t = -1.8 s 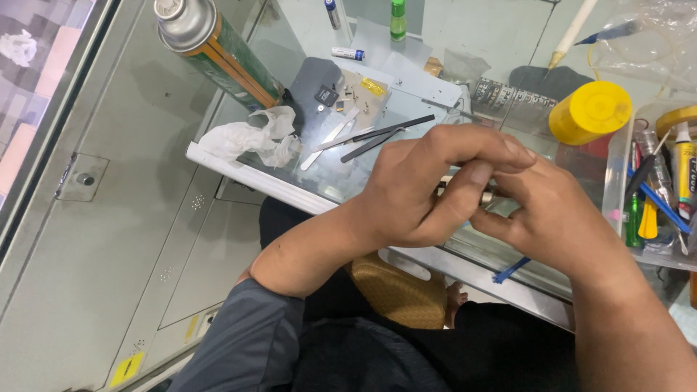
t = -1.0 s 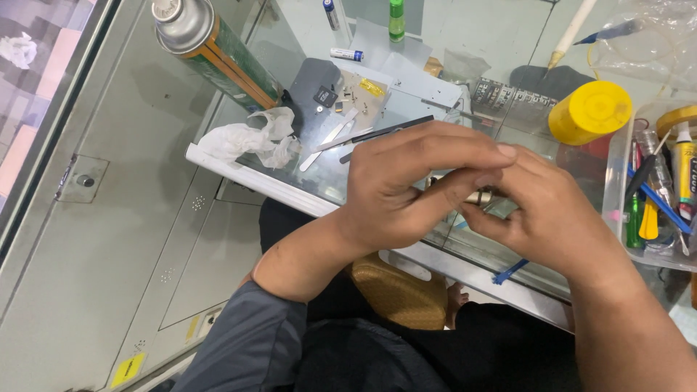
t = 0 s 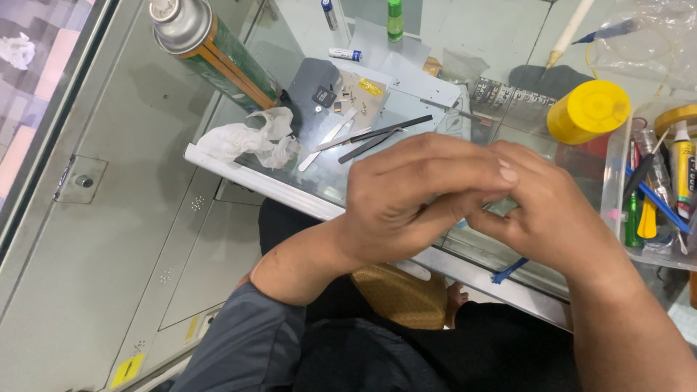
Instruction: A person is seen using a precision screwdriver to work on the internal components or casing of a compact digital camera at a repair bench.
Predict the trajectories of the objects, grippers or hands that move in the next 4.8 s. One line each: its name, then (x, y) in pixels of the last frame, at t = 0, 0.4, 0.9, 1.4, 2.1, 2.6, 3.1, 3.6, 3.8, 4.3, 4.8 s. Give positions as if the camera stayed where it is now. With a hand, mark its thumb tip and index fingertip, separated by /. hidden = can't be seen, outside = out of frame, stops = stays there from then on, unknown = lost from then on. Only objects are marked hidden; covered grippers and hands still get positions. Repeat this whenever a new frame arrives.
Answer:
silver compact digital camera: (479, 198) (481, 197) (460, 192) (473, 196) (469, 200) (474, 206) (475, 212) (481, 205) (476, 207) stops
black precision screwdriver with yellow cap: hidden hidden hidden (494, 194) (477, 198) (401, 173) (434, 192) (440, 177) stops
left hand: (489, 184)/(504, 176) (504, 179)/(514, 158) (515, 205)/(519, 149) (478, 171)/(492, 137) (466, 171)/(480, 144) (437, 160)/(449, 143) (449, 190)/(456, 163) (409, 86)/(424, 90) (409, 90)/(427, 94) (484, 205)/(493, 202) (483, 196)/(493, 193)
right hand: (466, 202)/(467, 172) (466, 208)/(471, 183) (467, 211)/(465, 163) (463, 209)/(461, 173) (458, 215)/(454, 175) (475, 222)/(477, 199) (475, 227)/(477, 200) (481, 224)/(482, 197) (477, 225)/(476, 194) stops

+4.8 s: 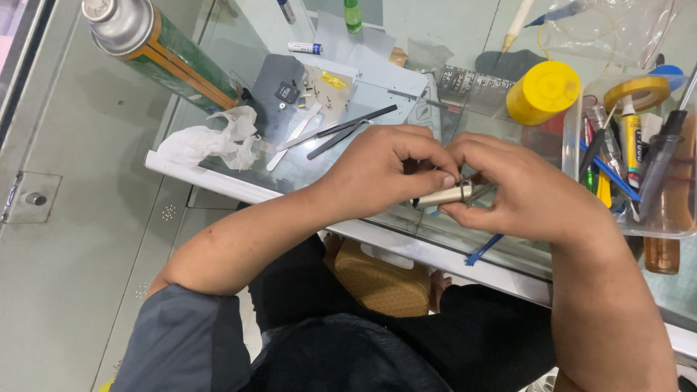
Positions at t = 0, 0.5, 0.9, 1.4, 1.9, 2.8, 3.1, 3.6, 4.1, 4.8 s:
silver compact digital camera: (443, 195) (447, 195) (448, 195) (443, 192) (442, 189) (448, 188) (448, 189) (449, 188) (457, 187) (464, 190)
black precision screwdriver with yellow cap: (411, 166) (411, 166) (411, 166) (411, 166) (386, 146) (438, 128) (436, 130) (439, 132) (461, 154) hidden
left hand: (451, 181)/(460, 177) (449, 186)/(459, 182) (446, 186)/(457, 185) (439, 164)/(450, 166) (363, 154)/(371, 142) (444, 155)/(431, 130) (444, 154)/(428, 136) (448, 156)/(426, 136) (455, 172)/(455, 139) (491, 168)/(499, 148)
right hand: (445, 209)/(447, 184) (446, 209)/(447, 185) (447, 210)/(444, 183) (449, 210)/(449, 181) (446, 212)/(442, 179) (446, 207)/(447, 185) (446, 208)/(446, 182) (449, 207)/(444, 180) (449, 205)/(447, 187) (448, 204)/(462, 188)

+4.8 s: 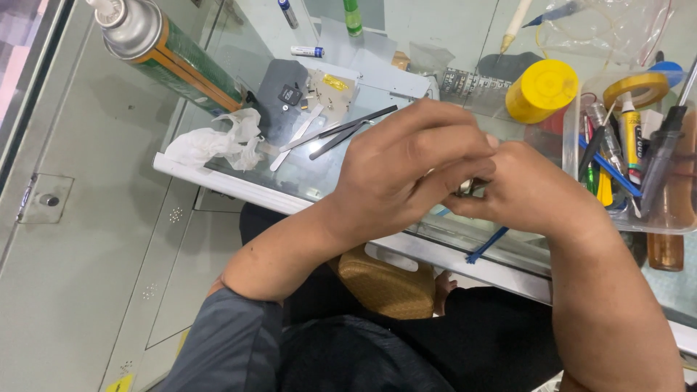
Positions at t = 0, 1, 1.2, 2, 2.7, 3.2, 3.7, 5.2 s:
silver compact digital camera: (463, 188) (455, 180) (475, 190) (451, 182) (465, 189) hidden hidden (436, 143)
black precision screwdriver with yellow cap: hidden hidden hidden (507, 178) (506, 158) (487, 143) hidden (360, 154)
left hand: (482, 161)/(487, 139) (496, 163)/(535, 126) (479, 145)/(528, 133) (517, 177)/(540, 144) (516, 163)/(545, 126) (501, 156)/(523, 105) (504, 167)/(531, 137) (409, 146)/(408, 110)
right hand: (446, 202)/(461, 186) (446, 198)/(455, 186) (442, 195)/(449, 186) (436, 201)/(438, 177) (440, 199)/(445, 185) (442, 202)/(442, 190) (444, 197)/(442, 186) (465, 145)/(457, 115)

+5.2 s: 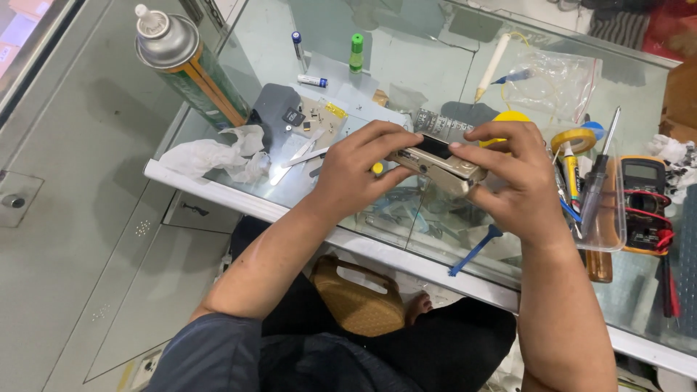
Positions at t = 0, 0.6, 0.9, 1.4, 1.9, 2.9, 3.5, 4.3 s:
silver compact digital camera: (438, 166) (437, 169) (414, 189) (397, 192) (398, 187) (399, 199) stops
black precision screwdriver with yellow cap: (377, 170) (378, 181) (365, 193) (367, 201) (370, 210) (309, 149) (303, 103) (377, 161)
left hand: (415, 167)/(420, 137) (420, 182)/(414, 152) (401, 199)/(397, 175) (397, 196)/(396, 176) (395, 188)/(396, 172) (329, 130)/(344, 117) (305, 105)/(310, 107) (362, 146)/(373, 152)
right hand: (459, 170)/(457, 145) (445, 184)/(453, 150) (421, 212)/(423, 172) (404, 203)/(402, 176) (399, 192)/(400, 175) (406, 210)/(403, 190) stops

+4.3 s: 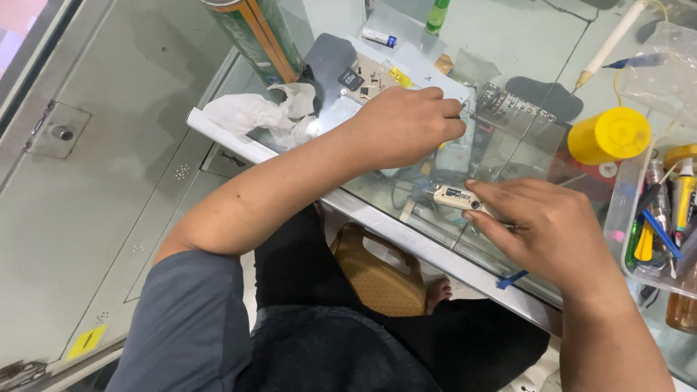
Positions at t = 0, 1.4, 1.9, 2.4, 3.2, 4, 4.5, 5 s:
silver compact digital camera: (465, 200) (471, 209) (475, 216) (475, 215) (485, 217) (484, 218) (486, 217) (475, 214)
black precision screwdriver with yellow cap: (440, 147) (429, 156) (439, 175) (439, 182) (456, 219) (456, 225) (459, 229) (430, 195)
left hand: (426, 126)/(438, 135) (419, 145)/(429, 148) (423, 159)/(432, 163) (474, 195)/(480, 196) (480, 202)/(483, 215) (477, 190)/(489, 209) (479, 189)/(493, 205) (448, 164)/(476, 132)
right hand: (471, 213)/(469, 190) (480, 222)/(473, 198) (483, 232)/(475, 206) (480, 231)/(477, 207) (483, 229)/(488, 213) (484, 228)/(490, 213) (483, 228)/(484, 206) (484, 231)/(477, 201)

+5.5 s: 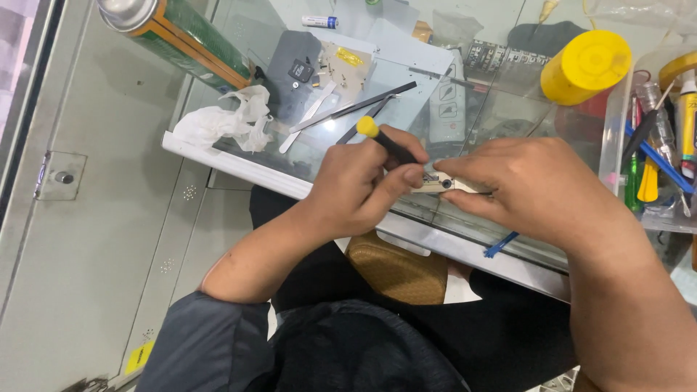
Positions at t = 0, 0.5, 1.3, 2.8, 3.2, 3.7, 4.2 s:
black precision screwdriver with yellow cap: (395, 149) (429, 159) (427, 158) (423, 157) (426, 157) (437, 147) (456, 145)
left hand: (415, 170)/(415, 178) (445, 173)/(417, 173) (443, 173)/(419, 171) (436, 172)/(402, 179) (439, 171)/(408, 174) (449, 167)/(435, 151) (461, 170)/(440, 147)
right hand: (447, 198)/(440, 170) (452, 196)/(462, 180) (452, 196)/(455, 173) (454, 198)/(436, 160) (453, 198)/(459, 177) (452, 199)/(474, 185) (454, 197)/(466, 186)

